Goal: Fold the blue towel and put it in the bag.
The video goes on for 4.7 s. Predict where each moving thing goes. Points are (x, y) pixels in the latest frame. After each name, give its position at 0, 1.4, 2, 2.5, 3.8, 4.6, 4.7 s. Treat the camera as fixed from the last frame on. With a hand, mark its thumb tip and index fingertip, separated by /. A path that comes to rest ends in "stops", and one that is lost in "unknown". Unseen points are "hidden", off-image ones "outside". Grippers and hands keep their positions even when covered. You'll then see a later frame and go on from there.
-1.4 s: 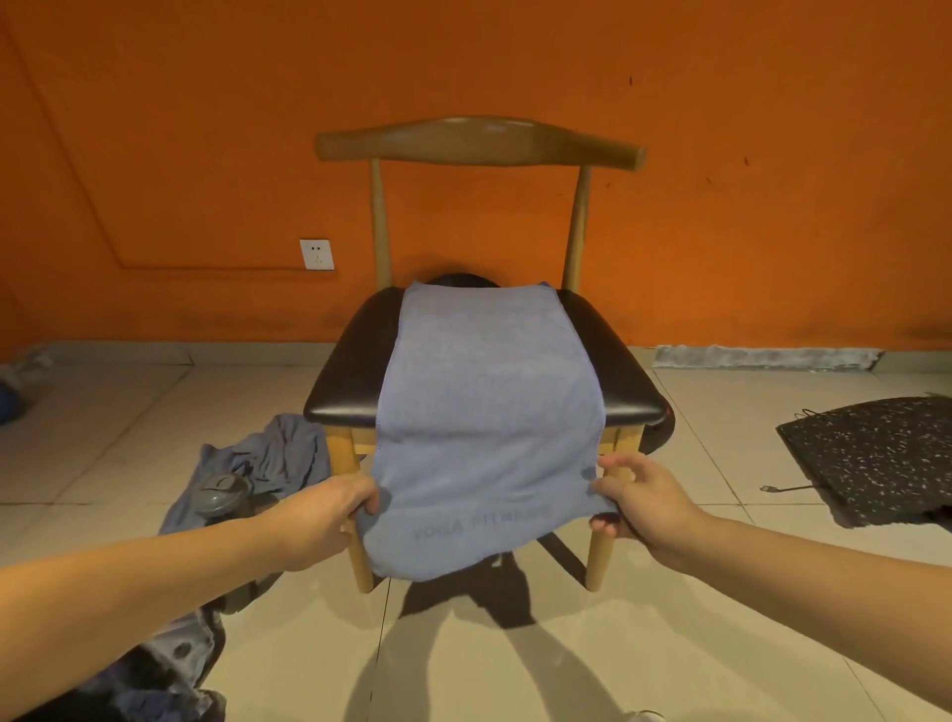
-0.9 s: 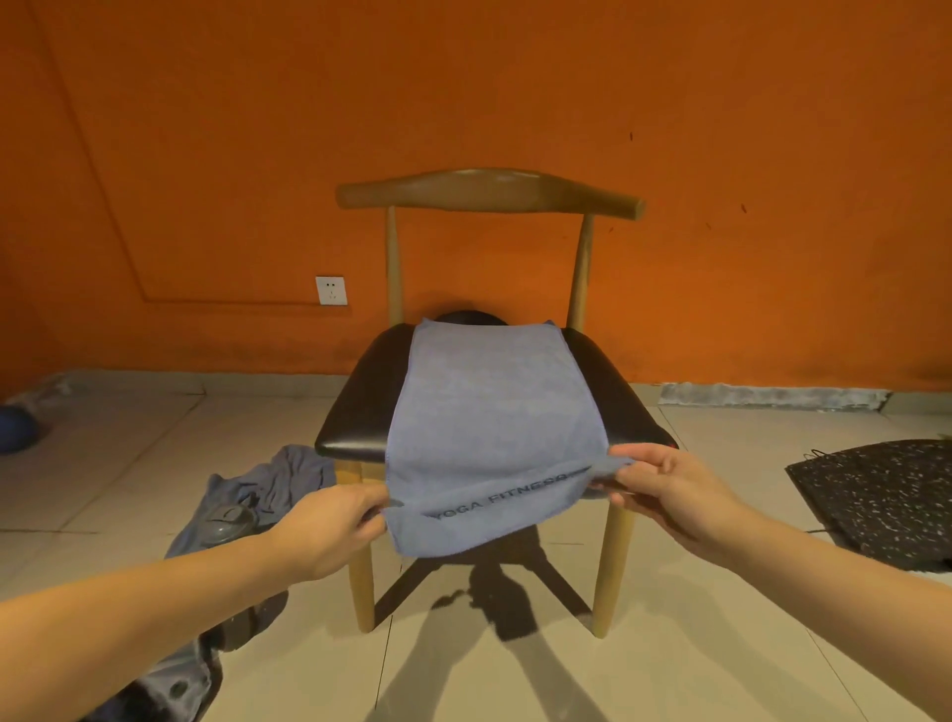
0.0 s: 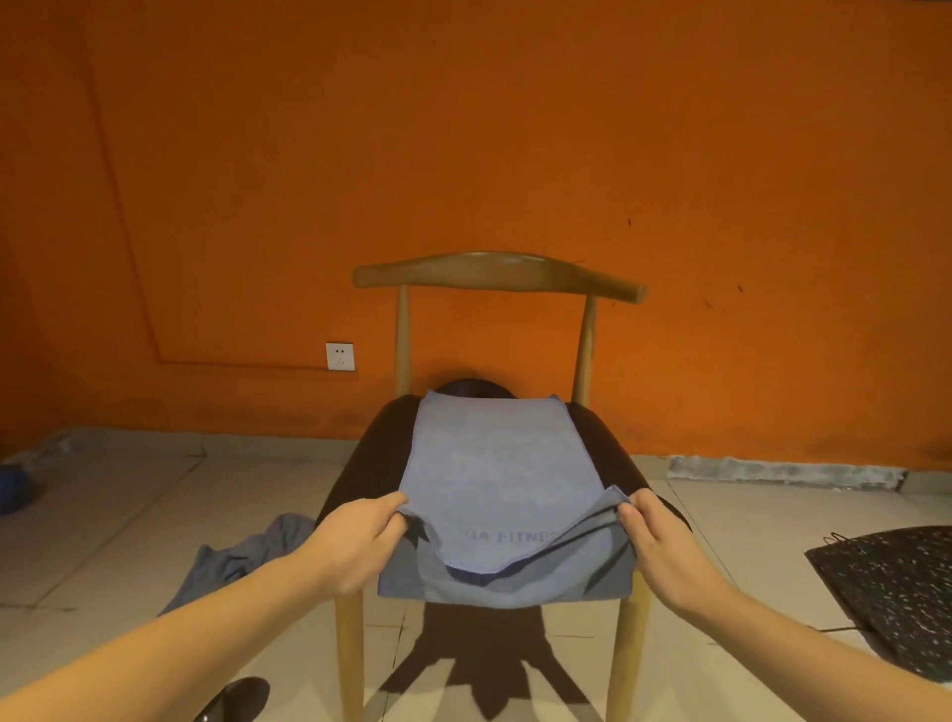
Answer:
blue towel with YOGA FITNESS print: (503, 499) (496, 451) (498, 462) (499, 410) (481, 378) (476, 368) (481, 369)
left hand: (403, 510)/(407, 529) (431, 369)/(428, 379) (448, 389)/(442, 387) (440, 327)/(434, 318) (410, 220)/(403, 231) (427, 198)/(406, 208) (423, 198)/(402, 210)
right hand: (620, 503)/(628, 533) (555, 372)/(558, 378) (549, 386)/(549, 390) (571, 335)/(579, 333) (619, 272)/(597, 284) (632, 289)/(632, 302) (633, 281)/(633, 291)

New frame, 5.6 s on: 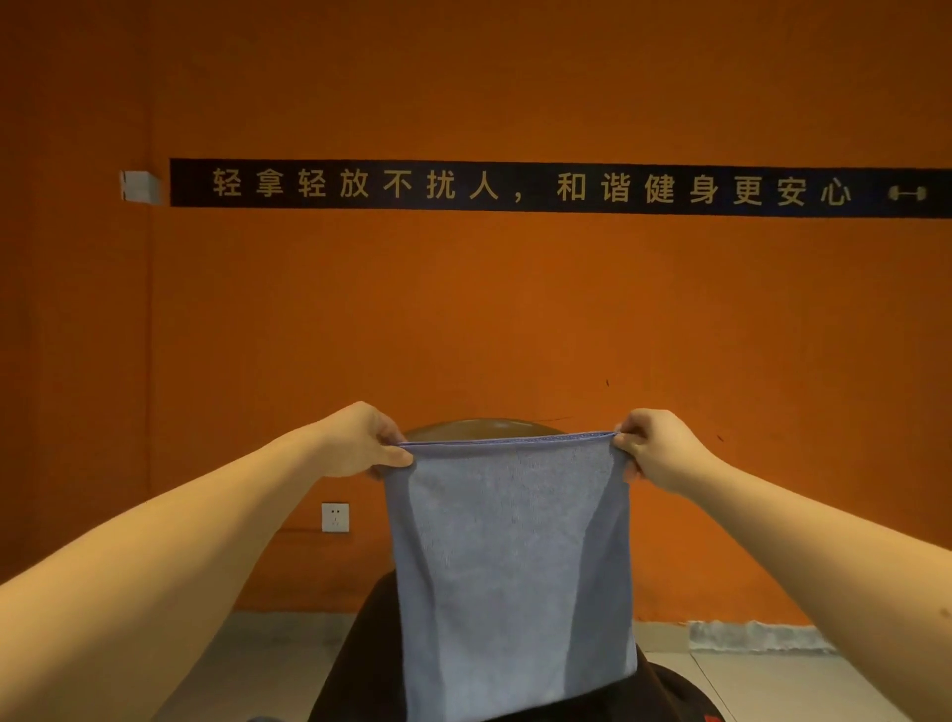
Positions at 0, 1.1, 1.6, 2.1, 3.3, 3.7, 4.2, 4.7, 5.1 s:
blue towel with YOGA FITNESS print: (513, 569) (492, 494) (494, 623) (495, 668) (495, 668) (495, 668) (495, 675) (498, 636) (492, 619)
left hand: (410, 455)/(407, 458) (417, 428)/(412, 440) (412, 650)/(402, 659) (430, 628)/(421, 645) outside/(470, 671) outside/(439, 720) outside (425, 605)/(419, 617) (430, 570)/(423, 576)
right hand: (623, 435)/(622, 446) (577, 427)/(575, 435) (607, 642)/(605, 646) (579, 612)/(581, 618) outside/(547, 654) outside/(573, 689) outside/(587, 721) (581, 609)/(572, 619) (552, 571)/(562, 584)

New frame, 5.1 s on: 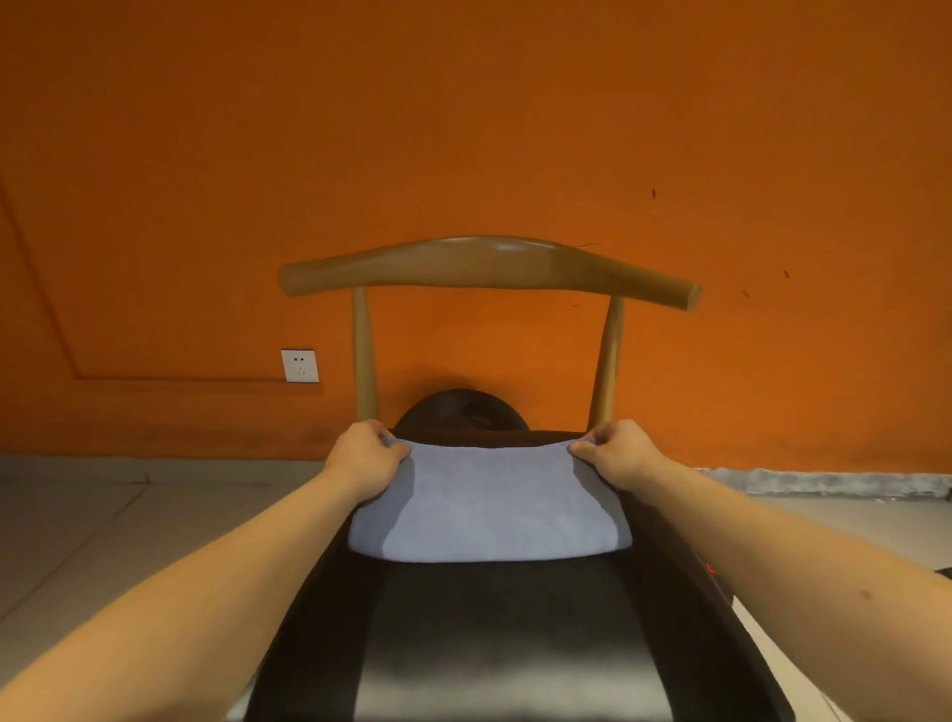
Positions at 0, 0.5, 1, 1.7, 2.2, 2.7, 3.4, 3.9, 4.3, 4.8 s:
blue towel with YOGA FITNESS print: (489, 502) (490, 503) (488, 504) (483, 503) (512, 519) (560, 644) (564, 634) (516, 544) (507, 545) (500, 562)
left hand: (404, 442)/(395, 449) (401, 450)/(388, 428) (455, 504)/(421, 466) (532, 538)/(521, 487) (631, 661)/(585, 579) outside (565, 653)/(560, 670) (459, 491)/(447, 501) (457, 487)/(452, 466) (490, 527)/(480, 498)
right hand: (572, 442)/(583, 458) (578, 428)/(597, 428) (536, 507)/(543, 470) (557, 464)/(567, 463) (605, 503)/(609, 504) (660, 691)/(660, 670) (649, 662)/(626, 631) (532, 481)/(559, 500) (525, 494)/(542, 492) (514, 526)/(513, 502)

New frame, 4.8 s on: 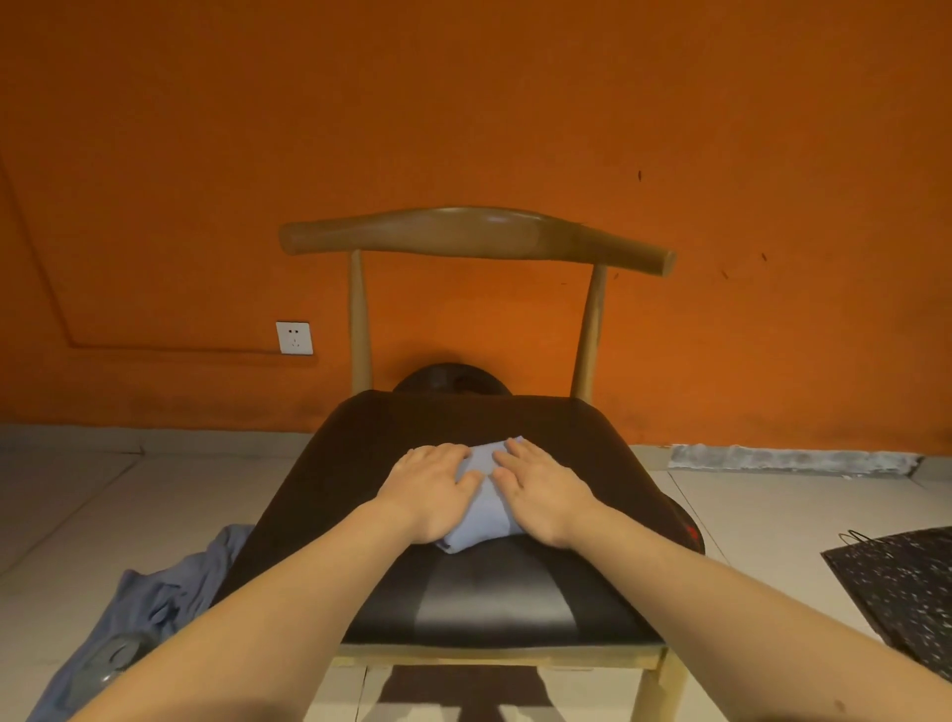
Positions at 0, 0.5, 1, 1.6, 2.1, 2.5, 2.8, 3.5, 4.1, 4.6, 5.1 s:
blue towel with YOGA FITNESS print: (485, 499) (480, 517) (414, 579) outside outside outside outside outside outside outside outside
left hand: (476, 467)/(467, 446) (453, 508)/(413, 463) (413, 567)/(339, 542) outside unknown
right hand: (498, 466)/(498, 449) (530, 484)/(556, 451) (445, 573)/(463, 567) outside outside outside outside outside outside outside outside

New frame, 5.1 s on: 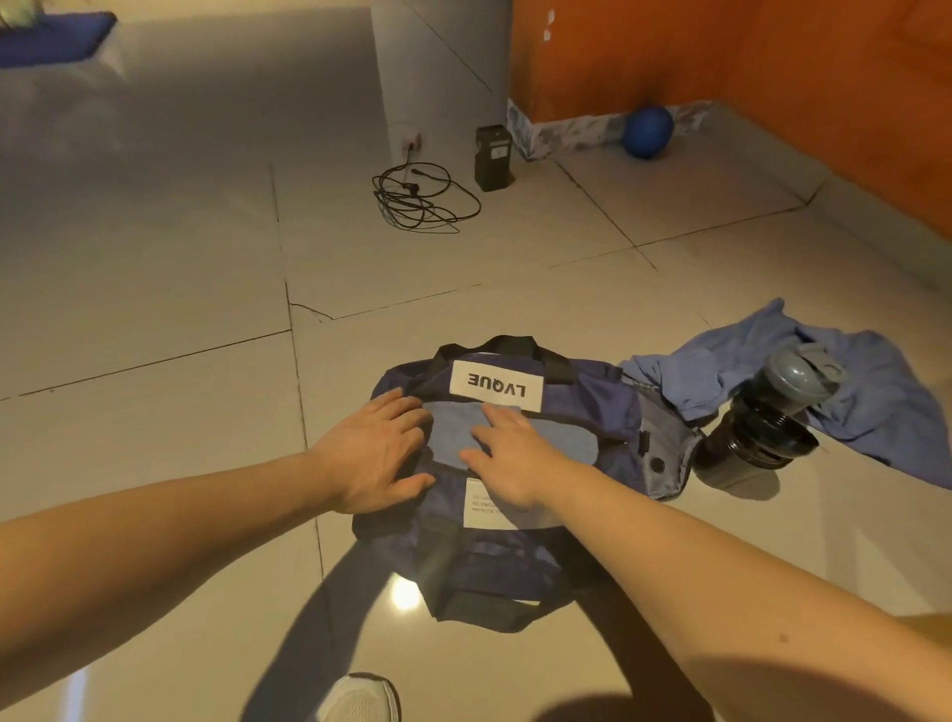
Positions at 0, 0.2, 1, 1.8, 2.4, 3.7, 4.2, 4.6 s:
blue towel with YOGA FITNESS print: (464, 435) (491, 427) (491, 427) (491, 427) (491, 427) hidden hidden hidden
plain blue towel: (721, 362) (721, 362) (728, 358) (737, 193) (858, 363) outside outside outside
navy duffel bag: (506, 473) (518, 455) stops
left hand: (436, 474)/(414, 450) (436, 469)/(433, 449) (656, 377)/(657, 354) (821, 75)/(771, 112) unknown
right hand: (464, 448)/(472, 431) (485, 448)/(491, 453) (700, 380)/(707, 366) (853, 80)/(837, 84) unknown

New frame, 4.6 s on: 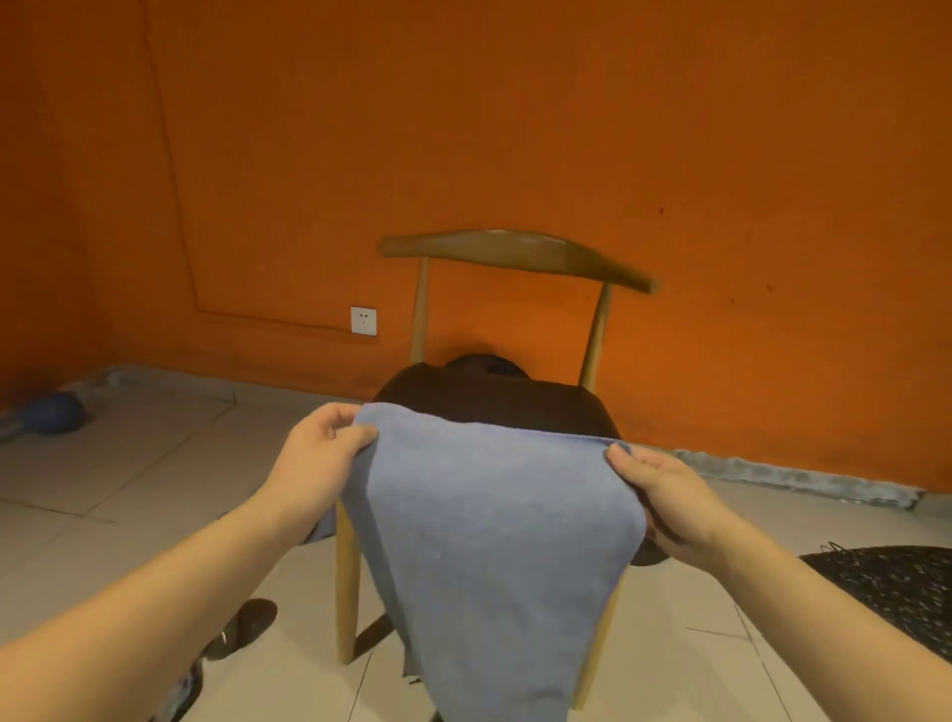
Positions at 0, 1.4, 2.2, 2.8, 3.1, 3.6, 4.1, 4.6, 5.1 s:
plain blue towel: (498, 543) (500, 467) (507, 485) (504, 510) (505, 527) (503, 508) (504, 506) (505, 498) (511, 497)
left hand: (373, 417)/(380, 421) (448, 361)/(443, 357) (420, 497)/(397, 527) (426, 616)/(429, 602) (414, 655)/(416, 615) (404, 582)/(404, 574) (358, 587)/(402, 599) (421, 574)/(405, 573) (422, 532)/(432, 529)
right hand: (609, 451)/(586, 473) (558, 372)/(559, 370) (601, 547)/(616, 553) (583, 662)/(588, 654) (592, 660)/(585, 668) (605, 548)/(599, 564) (602, 616)/(585, 574) (617, 540)/(602, 540) (626, 525)/(611, 536)

